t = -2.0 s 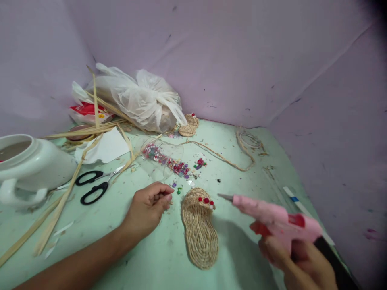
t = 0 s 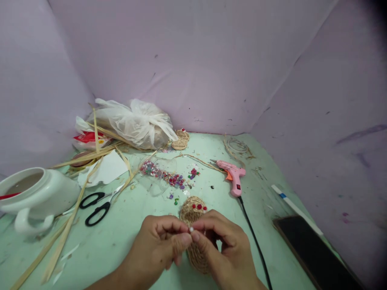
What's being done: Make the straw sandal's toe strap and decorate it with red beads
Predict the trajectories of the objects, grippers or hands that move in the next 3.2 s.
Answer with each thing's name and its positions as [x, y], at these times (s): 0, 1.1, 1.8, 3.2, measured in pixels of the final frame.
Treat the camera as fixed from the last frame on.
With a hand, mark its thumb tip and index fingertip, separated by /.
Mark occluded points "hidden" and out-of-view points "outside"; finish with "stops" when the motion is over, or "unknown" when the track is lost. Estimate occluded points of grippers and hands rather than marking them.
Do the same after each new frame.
small white bead: [191, 230] [202, 212] stops
left hand: [195, 235]/[190, 243] [186, 214]/[191, 201] [186, 216]/[190, 205] [186, 216]/[189, 205]
right hand: [194, 231]/[189, 233] [209, 218]/[203, 215] [208, 219]/[202, 214] [220, 211]/[218, 208]

